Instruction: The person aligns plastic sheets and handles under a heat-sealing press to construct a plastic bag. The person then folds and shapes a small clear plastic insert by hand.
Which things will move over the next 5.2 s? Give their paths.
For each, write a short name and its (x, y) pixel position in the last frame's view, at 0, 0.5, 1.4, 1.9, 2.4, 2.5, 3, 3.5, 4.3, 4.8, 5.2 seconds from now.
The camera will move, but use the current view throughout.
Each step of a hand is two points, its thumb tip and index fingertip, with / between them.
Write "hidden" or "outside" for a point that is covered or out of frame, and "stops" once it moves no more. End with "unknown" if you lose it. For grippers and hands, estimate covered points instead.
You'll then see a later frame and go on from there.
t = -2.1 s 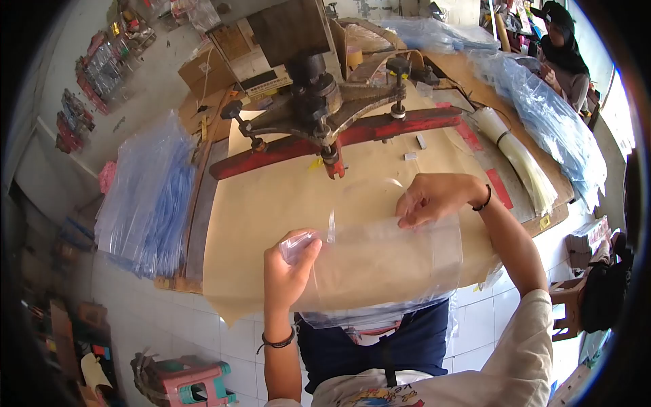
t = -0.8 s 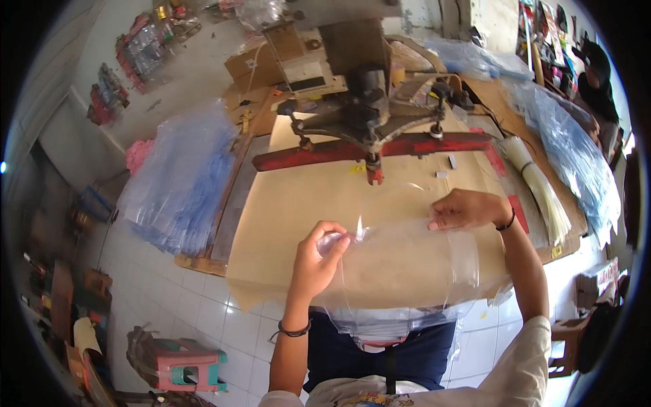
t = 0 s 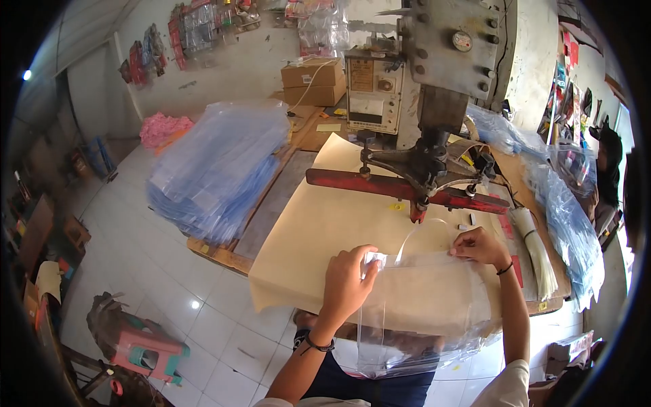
clear plastic bag with handle: (421, 307) (413, 307) (416, 304) (416, 301) (417, 296) (417, 297) (416, 301) (419, 297) (412, 295) stops
stack of small bluish plastic squares: hidden hidden hidden (359, 136) (355, 139) (352, 137) (313, 128) (315, 154) (431, 243) (428, 252) (429, 244)
left hand: (378, 262)/(374, 250) (380, 266)/(376, 254) (459, 245)/(437, 239) (341, 149)/(348, 139) (356, 143)/(354, 136) (353, 139)/(351, 132) (303, 122)/(315, 129) (300, 143)/(324, 146) (426, 219)/(445, 251) (427, 222)/(436, 260) (422, 220)/(439, 258)
right hand: (451, 252)/(454, 253) (445, 266)/(447, 263) (450, 266)/(451, 262) (449, 263)/(450, 262) (445, 261)/(451, 261) (446, 261)/(450, 262) (447, 263)/(452, 259) (454, 248)/(463, 244) (434, 243)/(435, 227) (423, 252)/(430, 244) (434, 238)/(435, 223)

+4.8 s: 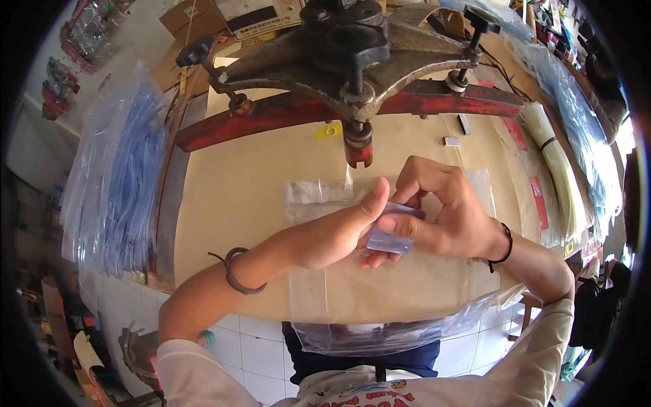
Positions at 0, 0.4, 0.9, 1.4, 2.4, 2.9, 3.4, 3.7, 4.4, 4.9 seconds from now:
stack of small bluish plastic squares: (394, 229) (391, 217) (403, 201) (399, 212) (398, 210) (394, 201) (395, 195) (402, 200) (396, 200) (371, 197)
left hand: (378, 171)/(415, 226) (367, 167)/(419, 223) (398, 211)/(413, 184) (406, 225)/(405, 189) (398, 219)/(408, 196) (396, 210)/(408, 195) (398, 227)/(411, 190) (401, 237)/(408, 194) (398, 209)/(412, 187) (371, 198)/(396, 196)
right hand: (384, 229)/(398, 204) (401, 204)/(398, 168) (398, 231)/(393, 169) (401, 237)/(393, 183) (406, 238)/(389, 181) (407, 211)/(387, 174) (411, 206)/(406, 190) (438, 157)/(439, 147) (413, 194)/(402, 182) (441, 178)/(435, 171)

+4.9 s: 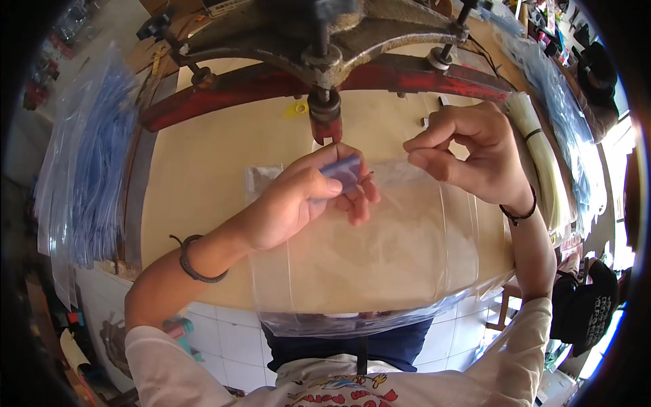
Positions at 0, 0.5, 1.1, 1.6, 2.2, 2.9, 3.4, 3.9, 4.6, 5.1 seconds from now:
stack of small bluish plastic squares: (339, 176) (325, 185) (333, 190) (338, 194) (336, 197) (330, 185) (330, 186) (323, 178) (324, 179) (334, 187)
small clear plastic square: hidden (389, 175) (381, 195) (373, 206) (375, 187) (376, 165) (374, 189) (369, 183) (369, 195) (368, 203)
left hand: (339, 177)/(367, 176) (370, 198)/(366, 195) (367, 205)/(368, 200) (368, 202)/(363, 206) (372, 199)/(366, 206) (371, 200)/(369, 188) (368, 199)/(369, 192) (358, 171)/(360, 184) (356, 175)/(357, 192) (361, 187)/(360, 199)
right hand: (418, 158)/(412, 150) (399, 153)/(390, 159) (401, 168)/(383, 179) (398, 199)/(385, 192) (388, 228)/(384, 225) (396, 173)/(390, 185) (391, 182)/(388, 172) (380, 170)/(369, 140) (388, 183)/(366, 158) (372, 190)/(369, 170)

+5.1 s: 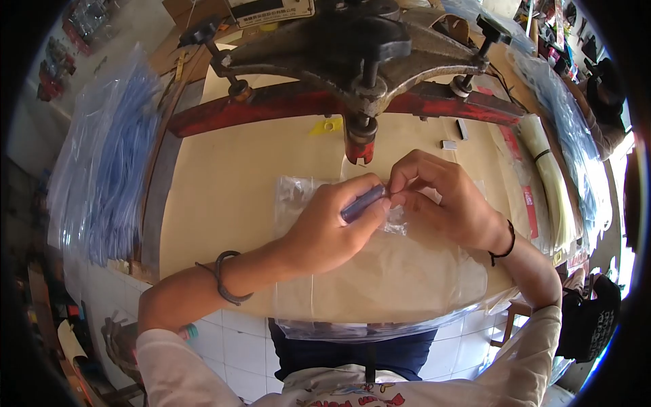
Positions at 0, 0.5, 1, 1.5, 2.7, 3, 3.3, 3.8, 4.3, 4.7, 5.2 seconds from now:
stack of small bluish plastic squares: (362, 203) (351, 187) (353, 189) (364, 202) (394, 216) (385, 188) (396, 217) (410, 206) (410, 197) stops
left hand: (387, 204)/(385, 215) (381, 184)/(388, 202) (391, 200)/(385, 204) (402, 216)/(392, 209) (411, 253)/(416, 233) (407, 242)/(414, 196) (404, 286)/(426, 230) (416, 241)/(429, 215) (424, 232)/(430, 209) (431, 223)/(422, 207) (426, 221)/(426, 211)
right hand: (396, 208)/(394, 189) (405, 211)/(401, 203) (463, 195)/(463, 164) (417, 210)/(418, 198) (457, 227)/(450, 215) (425, 193)/(424, 178) (416, 224)/(411, 169) (420, 233)/(401, 175) (420, 223)/(405, 174) (424, 229)/(411, 169) (424, 222)/(409, 170)

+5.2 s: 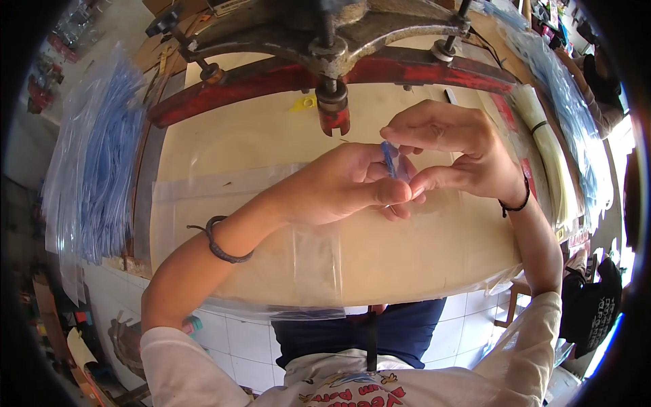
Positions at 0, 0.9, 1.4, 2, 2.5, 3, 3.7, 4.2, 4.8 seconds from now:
stack of small bluish plastic squares: (392, 163) (387, 156) (394, 163) (379, 160) (383, 158) (379, 169) (380, 187) (380, 180) (378, 191)
left hand: (409, 191)/(413, 184) (405, 182)/(417, 183) (413, 194)/(420, 175) (397, 170)/(411, 164) (414, 195)/(404, 169) (380, 208)/(397, 176) (367, 130)/(396, 177) (374, 141)/(384, 175) (389, 143)/(391, 173)
right hand: (410, 195)/(389, 138) (412, 198)/(404, 169) (421, 151)/(432, 138) (456, 188)/(440, 175) (431, 179)/(435, 168) (396, 205)/(390, 164) (395, 197)/(395, 165) (394, 191)/(393, 165) (399, 188)/(399, 170)

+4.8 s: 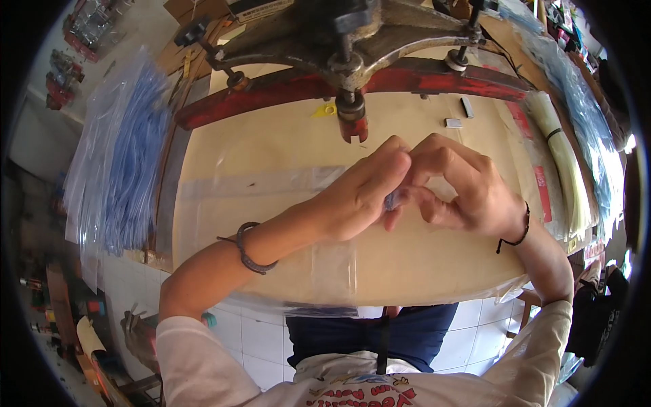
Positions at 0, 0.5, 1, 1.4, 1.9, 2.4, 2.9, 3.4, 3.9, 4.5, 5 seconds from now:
stack of small bluish plastic squares: (393, 195) (400, 169) (399, 167) (402, 173) (394, 170) (408, 175) (409, 179) (409, 176) (406, 172) (421, 176) (425, 180)
left hand: (402, 150)/(406, 179) (392, 138)/(420, 163) (387, 131)/(417, 166) (395, 136)/(419, 172) (375, 116)/(414, 178) (397, 133)/(418, 156) (406, 143)/(415, 164) (405, 143)/(411, 165) (397, 136)/(413, 150) (410, 164)/(436, 174) (422, 171)/(437, 159)
right hand: (412, 193)/(412, 176) (436, 144)/(426, 94) (447, 129)/(437, 97) (446, 123)/(440, 113) (451, 200)/(450, 193) (421, 210)/(432, 181) (423, 201)/(424, 181) (424, 200)/(421, 174) (433, 176)/(423, 168) (427, 179)/(413, 144) (435, 161)/(434, 149)

